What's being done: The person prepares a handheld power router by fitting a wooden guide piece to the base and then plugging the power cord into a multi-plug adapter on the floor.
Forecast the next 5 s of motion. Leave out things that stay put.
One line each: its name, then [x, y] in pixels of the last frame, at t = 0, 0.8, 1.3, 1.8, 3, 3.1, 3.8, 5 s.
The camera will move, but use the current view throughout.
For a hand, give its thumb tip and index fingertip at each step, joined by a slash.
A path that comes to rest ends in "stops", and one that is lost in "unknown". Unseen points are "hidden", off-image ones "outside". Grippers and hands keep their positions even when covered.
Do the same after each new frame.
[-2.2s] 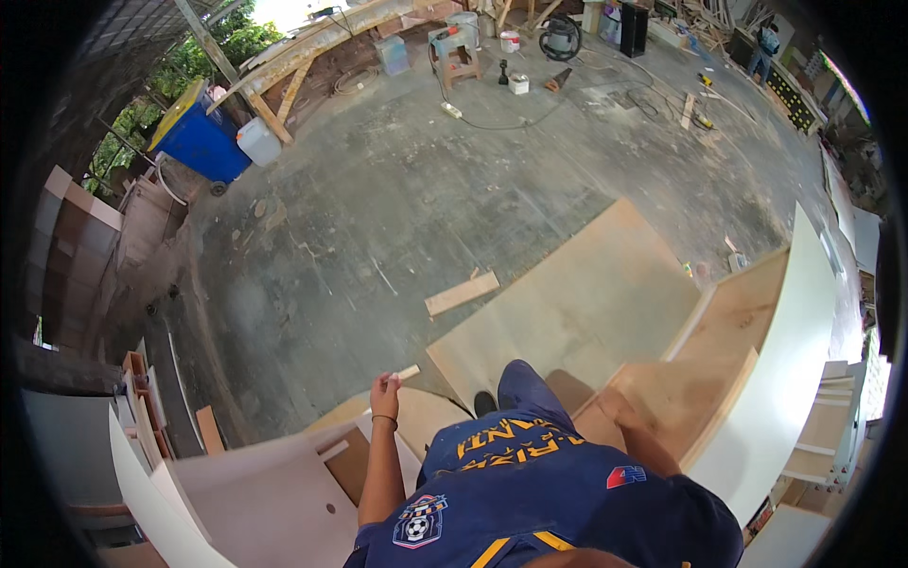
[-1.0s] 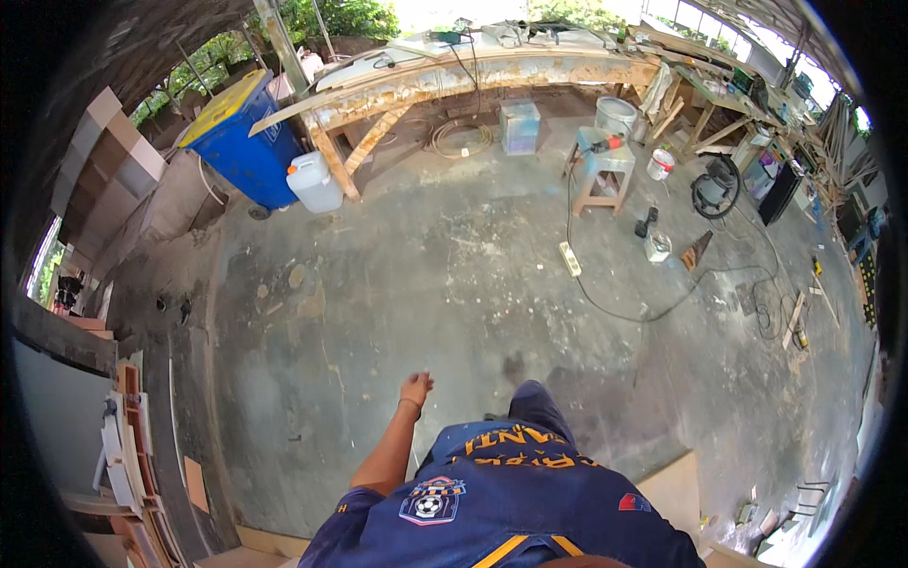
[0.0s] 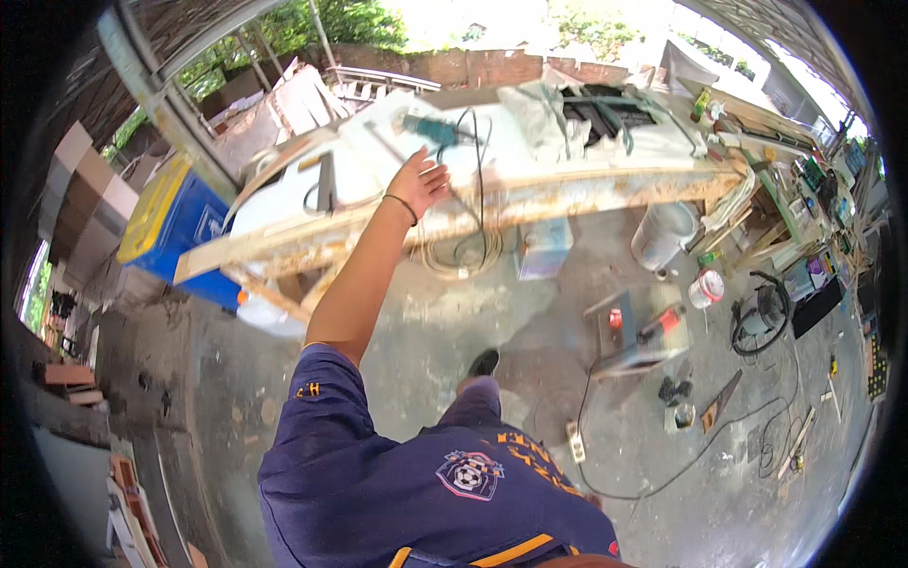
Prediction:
teal handheld trim router with cord: [430, 129] [435, 144] [621, 306] [678, 546] [810, 457] [813, 458] hidden hidden
left hand: [420, 149]/[431, 165] [428, 127]/[422, 133] [631, 335]/[641, 289] outside/[692, 557] [822, 452]/[823, 447] [826, 453]/[827, 447] unknown
right hand: [574, 490]/[582, 485] [571, 432]/[578, 426] [577, 355]/[620, 329] [628, 535]/[662, 530] [707, 523]/[707, 523] [707, 534]/[708, 534] outside unknown

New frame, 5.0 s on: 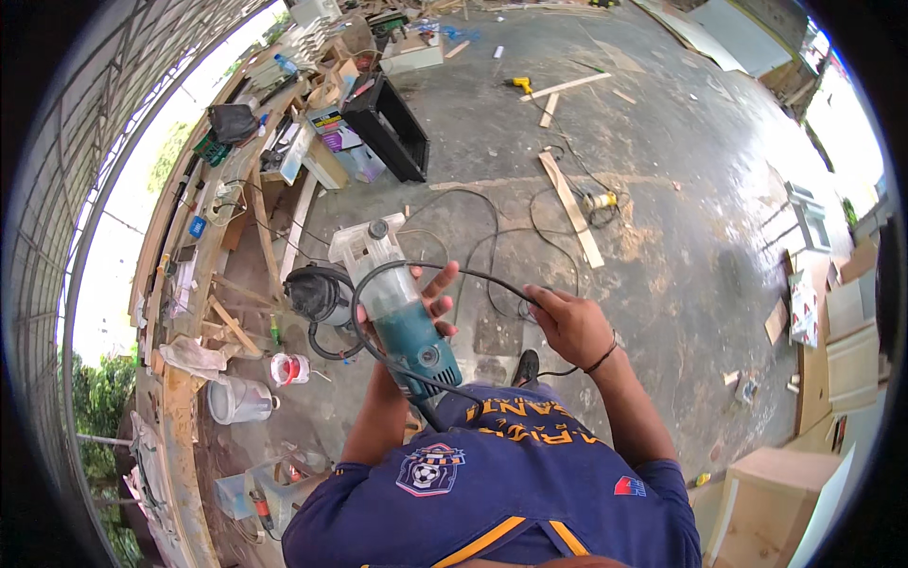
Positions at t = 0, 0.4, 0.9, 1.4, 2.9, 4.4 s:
teal handheld trim router with cord: [397, 305] [373, 195] [297, 121] [375, 48] outside [440, 37]
left hand: [349, 311]/[415, 273] [344, 199]/[384, 164] [273, 132]/[296, 103] [379, 44]/[376, 48] outside [437, 35]/[440, 38]
right hand: [537, 311]/[530, 292] [490, 187]/[482, 178] [533, 88]/[533, 87] [577, 22]/[580, 25] outside [422, 73]/[424, 73]

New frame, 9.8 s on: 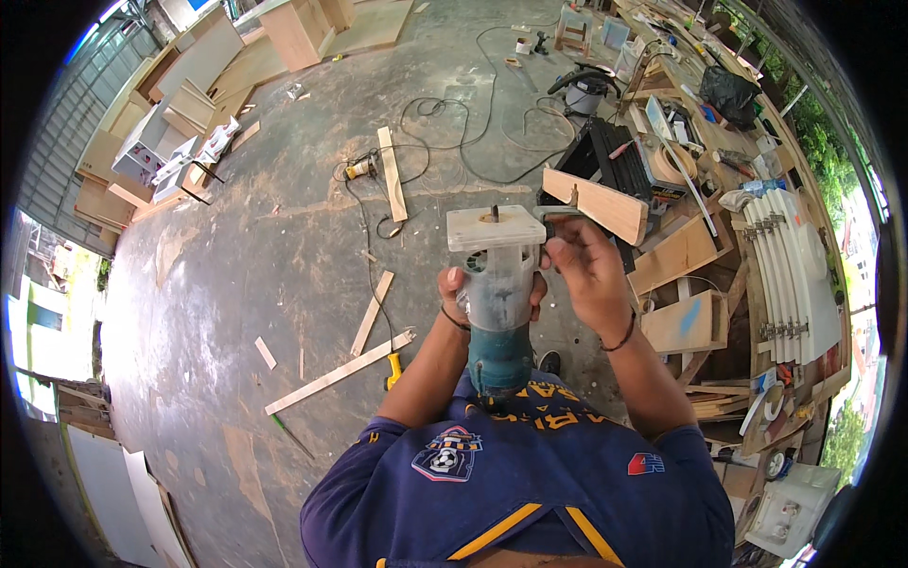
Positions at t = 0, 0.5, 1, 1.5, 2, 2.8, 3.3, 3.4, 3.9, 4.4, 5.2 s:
teal handheld trim router with cord: [497, 301] [505, 307] [497, 306] [502, 318] [507, 323] [523, 322] [512, 312] [512, 312] [494, 291] [491, 317] [565, 290]
wooden router guide with metal bracket: [596, 204] [614, 224] [606, 223] [613, 229] [623, 242] [637, 254] [622, 242] [619, 241] [587, 212] [563, 265] [642, 243]
left hand: [449, 275]/[533, 236] [455, 286]/[549, 253] [445, 283]/[541, 249] [459, 289]/[550, 260] [456, 301]/[550, 274] [515, 341]/[539, 279] [499, 320]/[537, 275] [499, 318]/[537, 277] [476, 285]/[515, 264] [460, 287]/[533, 284] [569, 284]/[579, 257]
right hand: [552, 244]/[546, 234] [574, 239]/[552, 263] [563, 251]/[541, 247] [573, 248]/[550, 271] [568, 261]/[545, 282] [582, 270]/[570, 278] [572, 257]/[555, 264] [574, 256]/[559, 266] [572, 260]/[575, 269] [649, 315]/[669, 315] [661, 266]/[648, 238]

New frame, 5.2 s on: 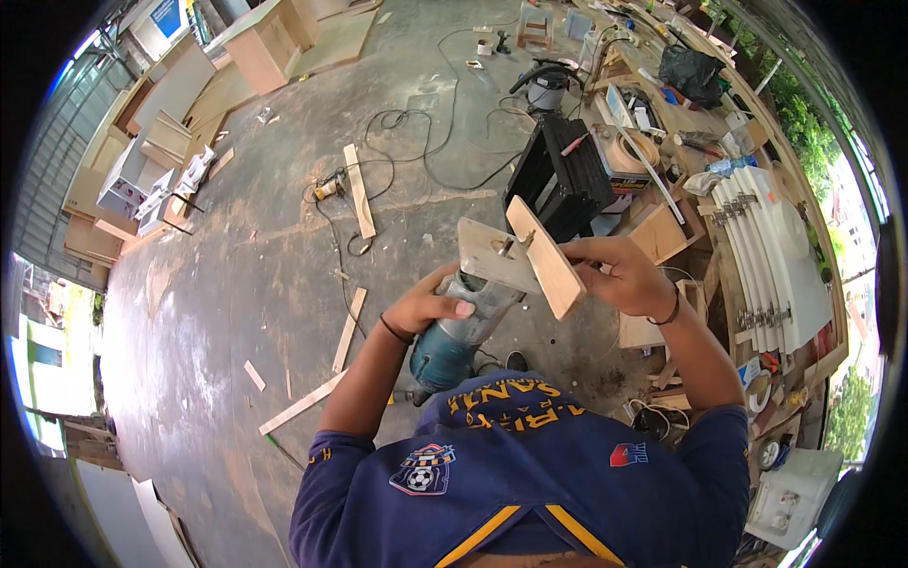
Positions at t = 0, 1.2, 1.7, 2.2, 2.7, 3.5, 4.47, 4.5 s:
teal handheld trim router with cord: [468, 312] [525, 367] [530, 357] [525, 366] [526, 364] [528, 372] [517, 365] [518, 366]
wooden router guide with metal bracket: [546, 257] [579, 330] [582, 287] [582, 291] [584, 299] [588, 308] [559, 298] [558, 299]
left hand: [462, 308]/[491, 275] [529, 342]/[559, 317] [533, 307]/[576, 315] [544, 326]/[569, 313] [540, 327]/[567, 314] [541, 340]/[567, 322] [516, 327]/[552, 318] [517, 327]/[553, 318]
right hand: [570, 280]/[556, 250] [611, 328]/[593, 306] [602, 297]/[585, 287] [600, 304]/[584, 292] [603, 310]/[587, 295] [629, 328]/[614, 308] [623, 318]/[617, 312] [623, 318]/[617, 312]

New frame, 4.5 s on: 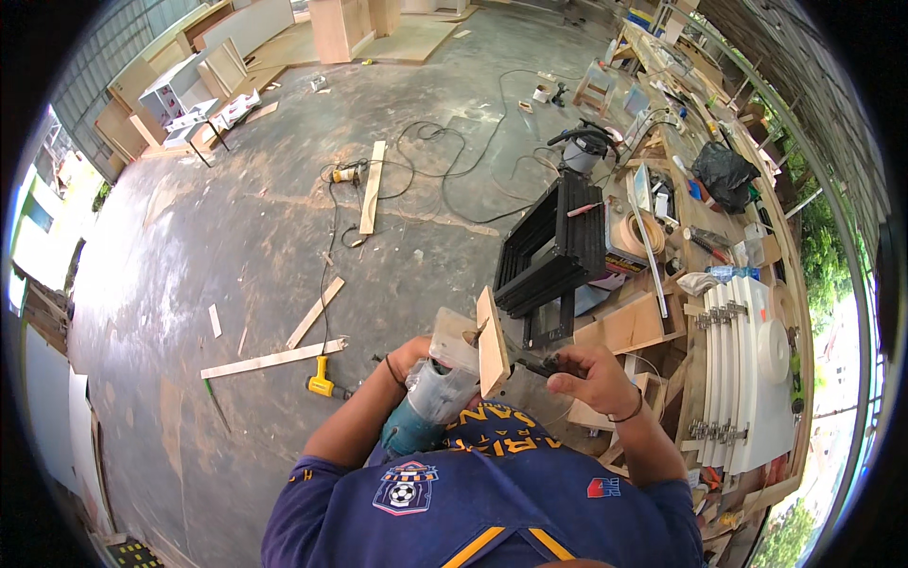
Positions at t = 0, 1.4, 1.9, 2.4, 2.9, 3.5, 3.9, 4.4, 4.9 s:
wooden router guide with metal bracket: [491, 342] [512, 343] [512, 336] [523, 333] [523, 335] [524, 334] [524, 333] [534, 332] [535, 330]
left hand: [442, 355]/[484, 360] [454, 366]/[492, 360] [456, 359]/[496, 355] [452, 352]/[492, 363] [448, 355]/[489, 364] [449, 357]/[491, 360] [445, 362]/[483, 361] [466, 369]/[489, 356] [463, 372]/[490, 359]
right hand: [550, 382]/[549, 376] [558, 379]/[554, 367] [557, 373]/[548, 357] [561, 373]/[552, 356] [564, 377]/[558, 366] [567, 380]/[564, 368] [563, 378]/[568, 371] [568, 374]/[573, 379] [571, 376]/[579, 384]

